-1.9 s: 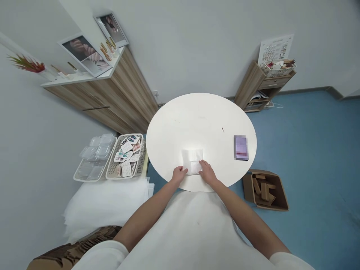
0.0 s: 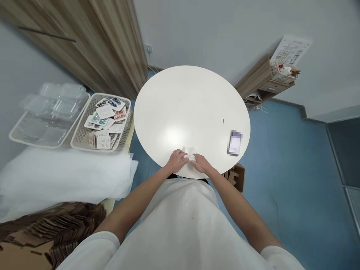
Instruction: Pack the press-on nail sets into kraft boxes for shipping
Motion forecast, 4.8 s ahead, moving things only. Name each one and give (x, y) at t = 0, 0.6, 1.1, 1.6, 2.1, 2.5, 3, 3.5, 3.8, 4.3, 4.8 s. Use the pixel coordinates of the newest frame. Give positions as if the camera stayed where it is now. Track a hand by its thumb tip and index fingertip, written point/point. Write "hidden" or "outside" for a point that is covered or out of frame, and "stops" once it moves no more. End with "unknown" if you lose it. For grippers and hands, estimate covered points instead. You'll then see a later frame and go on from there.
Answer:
white foam-wrapped nail set: (189, 155) (187, 153) (189, 153) (185, 149) (155, 128) (147, 121) stops
left hand: (187, 161)/(188, 156) (184, 156)/(183, 150) (182, 154)/(178, 150) (182, 154)/(179, 150) (151, 137)/(148, 131) (144, 131)/(140, 124) (145, 134)/(138, 125) (159, 151)/(155, 145) (148, 173)/(145, 166) outside outside
right hand: (192, 162)/(192, 163) (193, 151)/(191, 145) (197, 163)/(198, 154) (190, 160)/(189, 152) (156, 137)/(158, 130) (148, 131)/(151, 124) (151, 135)/(153, 126) (169, 162)/(166, 158) (159, 176)/(156, 172) (81, 238)/(72, 231) (53, 269)/(38, 261)

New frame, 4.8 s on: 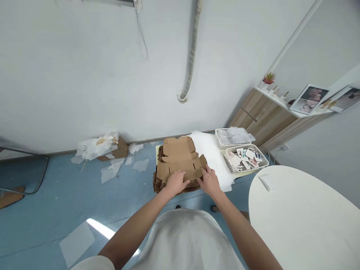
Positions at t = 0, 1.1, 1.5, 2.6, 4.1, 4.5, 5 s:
kraft cardboard mailer box: (181, 160) (186, 157) (190, 161) (293, 247) (294, 247) (287, 245) (285, 242)
left hand: (189, 181)/(187, 176) (185, 175)/(186, 178) (190, 180)/(190, 172) (279, 233)/(282, 229) (274, 246)/(282, 240) (273, 240)/(285, 238) (275, 238)/(297, 233)
right hand: (199, 179)/(200, 170) (203, 168)/(210, 161) (212, 173)/(212, 167) outside outside outside outside

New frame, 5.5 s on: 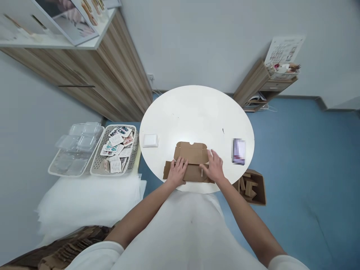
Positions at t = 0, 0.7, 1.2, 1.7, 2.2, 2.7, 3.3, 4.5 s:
kraft cardboard mailer box: (191, 163) (187, 165) (189, 164) (188, 164) (184, 169) (185, 169) (188, 167) (196, 164)
left hand: (186, 183)/(189, 161) (168, 183)/(166, 171) (170, 176)/(170, 173) (175, 174)/(174, 175) (170, 178)/(170, 175) (177, 193)/(173, 166) (179, 190)/(177, 164) (191, 188)/(185, 163)
right hand: (202, 165)/(208, 151) (197, 184)/(198, 163) (196, 187)/(196, 164) (194, 186)/(194, 164) (192, 196)/(191, 169) (194, 193)/(192, 167) (212, 180)/(217, 172) (209, 175)/(209, 174)

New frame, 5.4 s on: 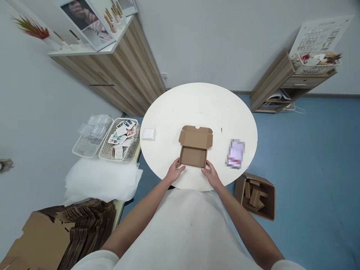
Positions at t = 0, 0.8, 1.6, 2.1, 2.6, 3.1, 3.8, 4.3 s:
white foam-wrapped nail set: (148, 134) (148, 134) (148, 133) (150, 136) (168, 141) (191, 147) (191, 150) (186, 153)
kraft cardboard mailer box: (195, 148) (192, 140) (192, 140) (192, 140) (192, 140) (192, 140) (192, 140) (189, 144)
right hand: (203, 168)/(206, 159) (202, 162)/(207, 153) (149, 138)/(154, 135) (147, 140)/(153, 136) (169, 150)/(171, 142) (193, 156)/(194, 149) (192, 161)/(193, 152) (198, 155)/(202, 147)

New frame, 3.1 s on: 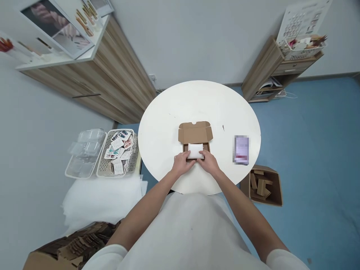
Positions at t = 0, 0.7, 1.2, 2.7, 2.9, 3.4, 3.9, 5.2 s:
white foam-wrapped nail set: (196, 151) (195, 153) (191, 158) hidden hidden hidden hidden hidden
kraft cardboard mailer box: (195, 143) (195, 143) (193, 148) (197, 165) (197, 167) (197, 167) (197, 165) (198, 161)
left hand: (195, 162)/(192, 152) (196, 167)/(192, 155) (183, 160)/(175, 149) (186, 166)/(186, 160) (189, 170)/(188, 165) (188, 173)/(183, 163) (190, 179)/(183, 163) (182, 163)/(183, 158)
right hand: (199, 160)/(198, 152) (198, 165)/(198, 155) (204, 158)/(206, 149) (213, 180)/(210, 160) (211, 180)/(209, 166) (210, 181)/(210, 166) (212, 178)/(214, 161) (215, 161)/(213, 155)

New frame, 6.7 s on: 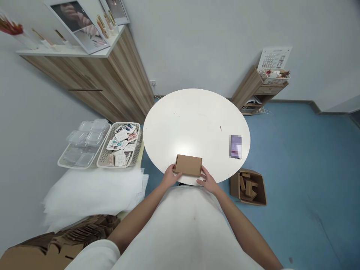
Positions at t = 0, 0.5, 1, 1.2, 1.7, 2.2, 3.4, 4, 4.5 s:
kraft cardboard mailer box: (188, 166) (187, 167) (189, 167) (195, 166) (258, 180) (308, 201) hidden hidden hidden
left hand: (181, 173)/(176, 165) (177, 171)/(176, 163) (180, 163)/(178, 160) (184, 160)/(185, 159) (250, 168)/(246, 166) (303, 193)/(296, 189) (187, 180)/(185, 174) (160, 183)/(159, 180) (132, 187)/(131, 182)
right hand: (198, 180)/(202, 165) (196, 178)/(200, 168) (199, 171)/(202, 164) (204, 171)/(206, 163) (268, 189)/(270, 184) (312, 217)/(317, 217) (208, 179)/(205, 175) (175, 167)/(174, 167) (145, 172)/(146, 171)

